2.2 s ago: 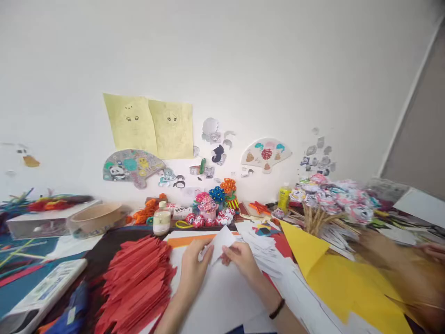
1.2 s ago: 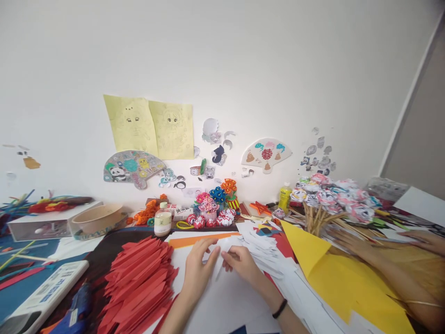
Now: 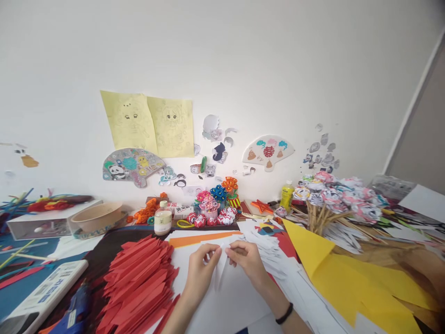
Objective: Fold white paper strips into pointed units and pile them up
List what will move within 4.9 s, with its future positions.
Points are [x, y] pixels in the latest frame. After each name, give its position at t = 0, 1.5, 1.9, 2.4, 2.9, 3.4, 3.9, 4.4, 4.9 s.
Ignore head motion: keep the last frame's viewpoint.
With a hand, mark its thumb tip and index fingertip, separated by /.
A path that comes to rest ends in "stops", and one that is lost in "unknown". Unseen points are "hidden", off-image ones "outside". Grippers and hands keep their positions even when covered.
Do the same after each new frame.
white paper strip with pointed folds: [222, 262] [221, 270] [221, 270] [223, 265] [228, 260] [231, 255] [232, 249] [232, 249] [222, 259]
left hand: [221, 249]/[223, 253] [220, 248]/[221, 255] [222, 249]/[219, 263] [224, 251]/[220, 265] [226, 254]/[222, 267] [227, 257]/[224, 268] [224, 253]/[224, 266] [225, 253]/[226, 264] [216, 247]/[217, 247]
right hand: [226, 250]/[228, 253] [225, 254]/[228, 260] [227, 250]/[230, 258] [231, 246]/[234, 254] [235, 241]/[238, 248] [240, 237]/[242, 245] [243, 233]/[243, 240] [231, 247]/[226, 244] [218, 262]/[221, 259]

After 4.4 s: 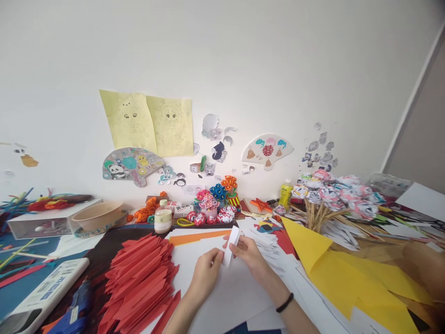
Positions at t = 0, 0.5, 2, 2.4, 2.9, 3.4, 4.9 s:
white paper strip with pointed folds: [231, 246] [221, 256] [220, 256] [220, 256] [220, 258] [222, 260] [222, 263]
left hand: [224, 250]/[226, 261] [216, 244]/[217, 245] [212, 240]/[213, 244] [214, 242]/[213, 243] [215, 243]/[212, 246] [216, 243]/[214, 247] [215, 243]/[213, 251]
right hand: [230, 244]/[225, 241] [218, 258]/[221, 256] [217, 246]/[224, 258] [218, 246]/[226, 257] [217, 248]/[224, 258] [219, 246]/[226, 258] [219, 248]/[235, 256]

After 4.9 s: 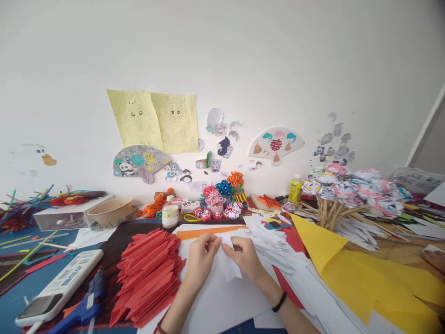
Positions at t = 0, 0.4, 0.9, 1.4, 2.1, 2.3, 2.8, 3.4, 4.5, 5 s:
white paper strip with pointed folds: [228, 258] [231, 255] [236, 247] [231, 254] [230, 260] [226, 252] [227, 228] [228, 229] stops
left hand: [220, 238]/[218, 246] [220, 239]/[219, 245] [218, 239]/[218, 244] [219, 242]/[220, 246] [218, 240]/[219, 242] [217, 238]/[217, 241] [219, 237]/[216, 242] [228, 244]/[227, 247] [223, 252]/[232, 250] [220, 242]/[221, 231]
right hand: [225, 244]/[241, 251] [227, 241]/[241, 251] [232, 235]/[240, 245] [227, 241]/[239, 251] [223, 247]/[236, 257] [225, 244]/[232, 253] [227, 239]/[224, 242] [230, 236]/[231, 243] [234, 241]/[238, 251] [228, 245]/[227, 246]

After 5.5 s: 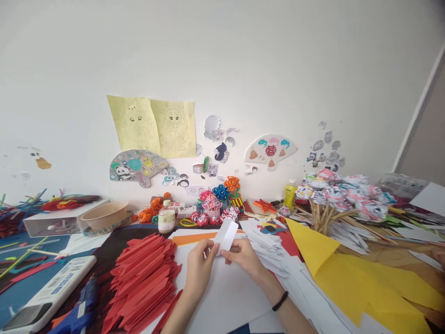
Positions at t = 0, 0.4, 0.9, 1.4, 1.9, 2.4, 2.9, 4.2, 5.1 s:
white paper strip with pointed folds: [225, 237] [226, 236] [227, 234] [229, 234] [229, 236] [226, 242] [223, 251] [223, 256] [223, 258]

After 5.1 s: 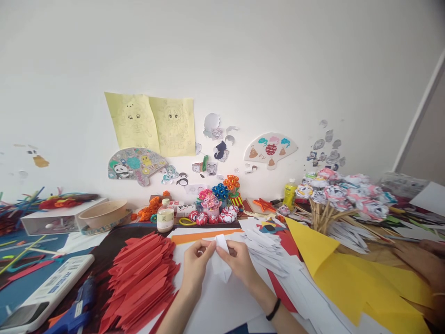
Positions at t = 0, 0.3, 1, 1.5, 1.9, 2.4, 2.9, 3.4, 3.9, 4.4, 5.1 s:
white paper strip with pointed folds: [222, 258] [222, 261] [223, 260] [222, 245] [222, 232] [220, 233] [215, 236] [220, 230] [220, 233] stops
left hand: [215, 242]/[216, 247] [216, 242]/[215, 248] [215, 244]/[213, 253] [216, 245]/[213, 248] [219, 244]/[213, 251] [214, 248]/[217, 235] [216, 250]/[221, 252] [216, 242]/[215, 245] [214, 242]/[212, 251] [218, 242]/[216, 255] [215, 242]/[217, 252]
right hand: [218, 246]/[219, 256] [217, 246]/[222, 257] [218, 249]/[230, 260] [224, 242]/[225, 237] [222, 243]/[221, 249] [227, 237]/[228, 243] [226, 239]/[225, 243] [222, 243]/[220, 239] [219, 246]/[216, 245] [220, 246]/[217, 248] [220, 246]/[218, 249]

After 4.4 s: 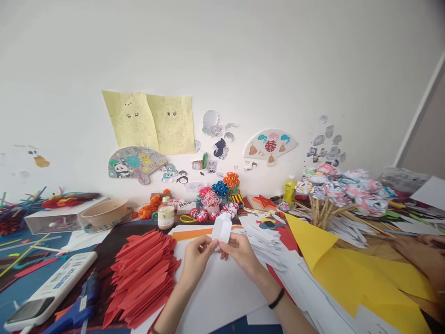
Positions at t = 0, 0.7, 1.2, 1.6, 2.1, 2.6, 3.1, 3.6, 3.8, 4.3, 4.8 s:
white paper strip with pointed folds: [222, 230] [222, 231] [224, 231] [225, 231] [225, 231] [225, 245] [218, 241] stops
left hand: [217, 239]/[216, 251] [214, 238]/[216, 248] [216, 239]/[216, 250] [220, 243]/[217, 255] [216, 240]/[216, 249] [215, 245]/[213, 250] [218, 270]/[219, 267] [218, 265]/[222, 262] [218, 263]/[222, 264] [219, 261]/[227, 260] [224, 267]/[225, 270]
right hand: [219, 242]/[217, 244] [219, 242]/[218, 245] [220, 241]/[220, 244] [222, 240]/[222, 244] [222, 239]/[221, 242] [231, 237]/[234, 237] [239, 269]/[240, 266] [238, 265]/[237, 261] [238, 263]/[235, 259] [236, 262]/[232, 261] [237, 262]/[234, 267]

